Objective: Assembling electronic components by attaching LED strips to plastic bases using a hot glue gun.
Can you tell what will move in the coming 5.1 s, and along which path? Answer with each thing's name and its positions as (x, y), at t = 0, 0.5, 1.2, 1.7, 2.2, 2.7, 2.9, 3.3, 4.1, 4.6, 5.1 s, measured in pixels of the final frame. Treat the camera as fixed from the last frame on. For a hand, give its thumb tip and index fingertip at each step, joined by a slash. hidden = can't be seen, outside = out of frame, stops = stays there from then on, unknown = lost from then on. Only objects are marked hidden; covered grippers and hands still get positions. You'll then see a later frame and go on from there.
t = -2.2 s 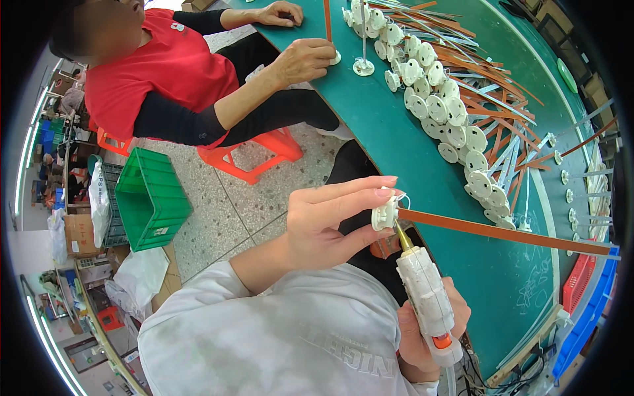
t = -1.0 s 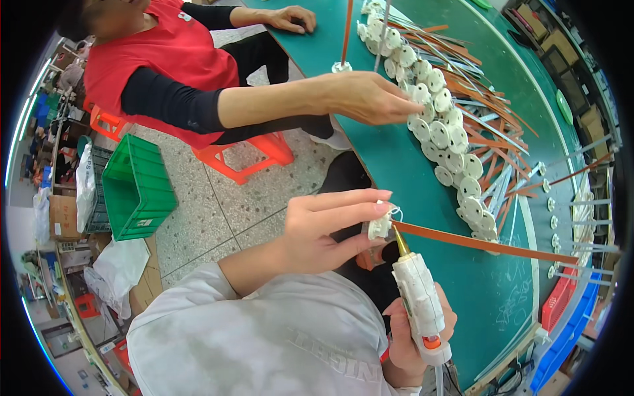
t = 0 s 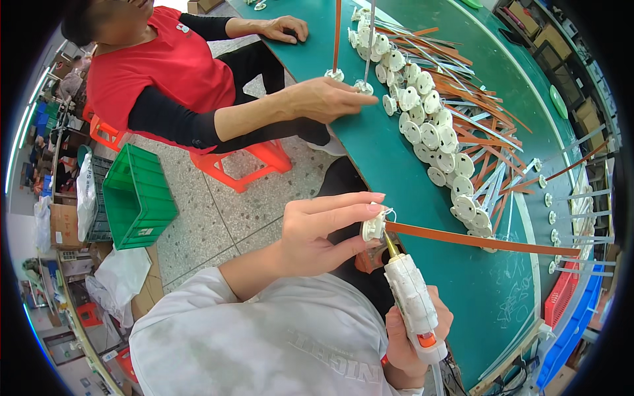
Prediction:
white hot glue gun: (411, 297) (411, 294) (416, 285) (418, 287) (415, 288) (418, 285) (418, 284) (416, 287) (413, 284) (412, 285) (441, 278)
LED strip with round white base: (472, 241) (477, 235) (469, 235) (466, 237) (466, 236) (466, 235) (467, 235) (471, 223) (477, 209) (467, 215) (461, 176)
left hand: (367, 241)/(377, 210) (368, 241)/(375, 205) (370, 224)/(379, 203) (372, 226)/(383, 207) unknown
right hand: (389, 311)/(398, 295) (390, 309)/(397, 296) (387, 303)/(396, 288) (392, 299)/(403, 281) (396, 294)/(400, 275) (392, 298)/(402, 278) (394, 295)/(405, 273) (387, 308)/(396, 290) (392, 295)/(397, 280) (393, 298)/(398, 278) (409, 296)/(416, 280)

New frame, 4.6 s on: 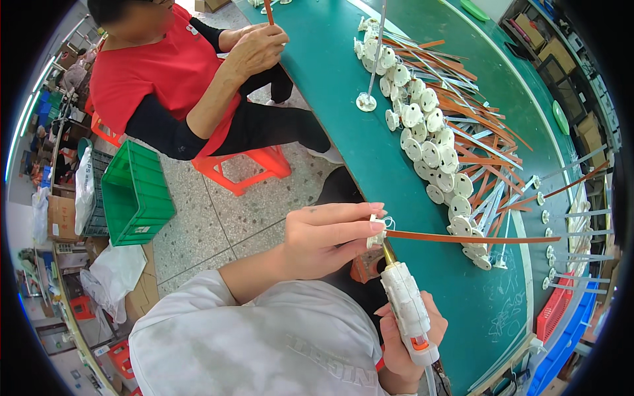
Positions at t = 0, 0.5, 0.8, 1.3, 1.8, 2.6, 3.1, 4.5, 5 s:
white hot glue gun: (405, 302) (432, 298) (471, 312) (502, 321) stops
LED strip with round white base: (464, 240) (460, 200) (477, 187) (474, 166) (528, 190) (537, 278) (570, 323) hidden hidden
left hand: (371, 242)/(377, 226) (373, 219)/(378, 198) (372, 222)/(378, 183) (369, 204)/(374, 164) (405, 211)/(430, 215) (421, 271)/(415, 279) (261, 232)/(262, 225) (314, 215)/(356, 203) (371, 302)/(386, 295)
right hand: (386, 315)/(392, 296) (402, 313)/(410, 298) (459, 328)/(478, 312) (498, 320)/(501, 326) (496, 299)/(509, 289) (465, 272)/(469, 268) (534, 299)/(536, 297) (538, 301)/(540, 301) (398, 288)/(403, 279)

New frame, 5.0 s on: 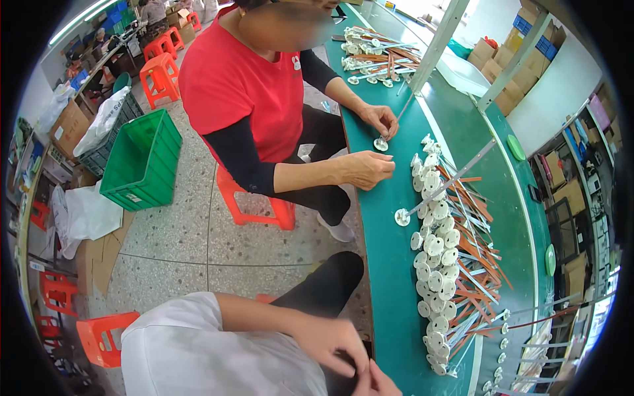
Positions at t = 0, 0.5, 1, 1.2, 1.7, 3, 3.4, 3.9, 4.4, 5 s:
LED strip with round white base: (449, 183) (449, 183) (449, 183) (455, 183) (438, 211) (436, 218) (435, 226) (431, 229) stops
left hand: (350, 373)/(362, 371) (389, 256)/(395, 248) (399, 230)/(403, 208) (401, 229)/(406, 202) (384, 247)/(391, 222) stops
right hand: (368, 368)/(374, 362) (403, 343)/(401, 347) (396, 336)/(396, 340) (396, 336)/(396, 342) (399, 251)/(408, 244) (405, 239)/(406, 239) (406, 242)/(407, 242) stops

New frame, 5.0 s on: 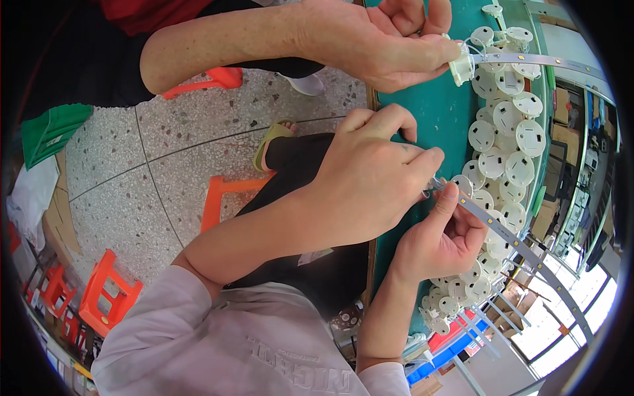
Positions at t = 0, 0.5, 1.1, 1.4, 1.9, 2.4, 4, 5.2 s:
LED strip with round white base: (517, 246) (525, 234) (533, 233) (535, 235) (535, 236) (539, 233) (514, 170) (477, 359)
left hand: (412, 194)/(434, 159) (414, 192)/(434, 159) (416, 190)/(431, 158) (416, 192)/(432, 158) (416, 188)/(431, 157) (415, 187)/(431, 157) (414, 187)/(430, 157) (386, 351)/(411, 334)
right hand: (450, 186)/(457, 194) (451, 181)/(455, 190) (449, 181)/(453, 182) (448, 182)/(454, 183) (445, 180)/(446, 194) (441, 176)/(443, 192) (380, 271)/(383, 270) (414, 334)/(413, 337)

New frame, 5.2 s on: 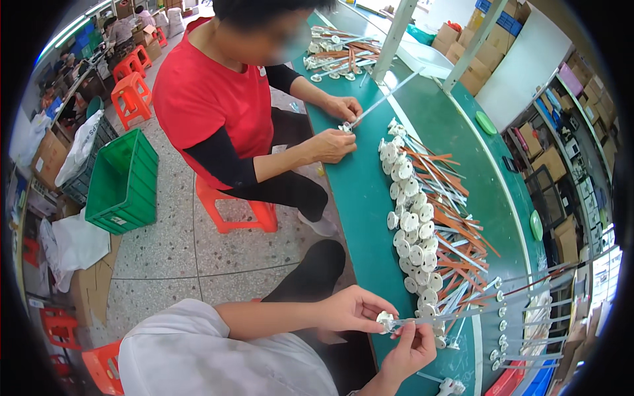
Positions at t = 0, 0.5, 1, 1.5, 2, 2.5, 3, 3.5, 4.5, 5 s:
LED strip with round white base: (474, 312) (457, 313) (461, 326) (416, 278) (323, 189) (444, 186) (321, 174) (382, 199) (363, 199) (376, 218)
LED strip with round white base: (382, 99) (382, 99) (382, 99) (382, 99) (382, 99) (382, 99) (382, 99) (382, 99) (330, 167) (438, 159)
left hand: (380, 329)/(398, 314) (378, 331)/(392, 312) (375, 339)/(388, 322) (352, 316)/(389, 308) (282, 271)/(313, 256) (324, 255)/(347, 235) (240, 246)/(267, 227) (281, 259)/(303, 241) (257, 261)/(271, 243) (268, 268)/(280, 252)
right hand: (407, 323)/(407, 326) (387, 326)/(400, 317) (385, 336)/(398, 332) (374, 332)/(362, 303) (350, 347)/(353, 336) (275, 323)/(273, 313) (370, 292)/(367, 287) (367, 312)/(362, 304) (349, 195)/(358, 183) (398, 175)/(401, 174)

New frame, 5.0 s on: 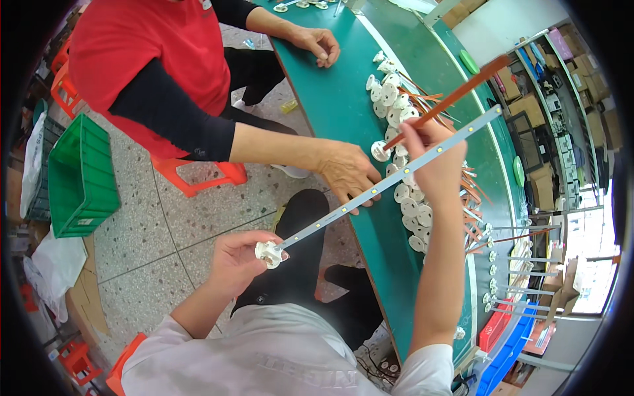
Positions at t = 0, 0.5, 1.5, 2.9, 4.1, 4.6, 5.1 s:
LED strip with round white base: (384, 184) (372, 159) (394, 172) (444, 170) (439, 197) (443, 214) (443, 221)
LED strip with round white base: (443, 106) (496, 154) (480, 164) hidden hidden hidden hidden
left hand: (263, 266)/(271, 239) (256, 252)/(266, 226) (292, 244)/(298, 221) (343, 244)/(353, 219) (341, 252)/(355, 238) (349, 257)/(360, 240) (348, 264)/(358, 245)
right hand: (405, 128)/(408, 126) (501, 146)/(495, 143) (470, 164)/(467, 154) (487, 201)/(485, 195) (431, 349)/(447, 354) (447, 345)/(455, 350) (458, 352)/(467, 351)

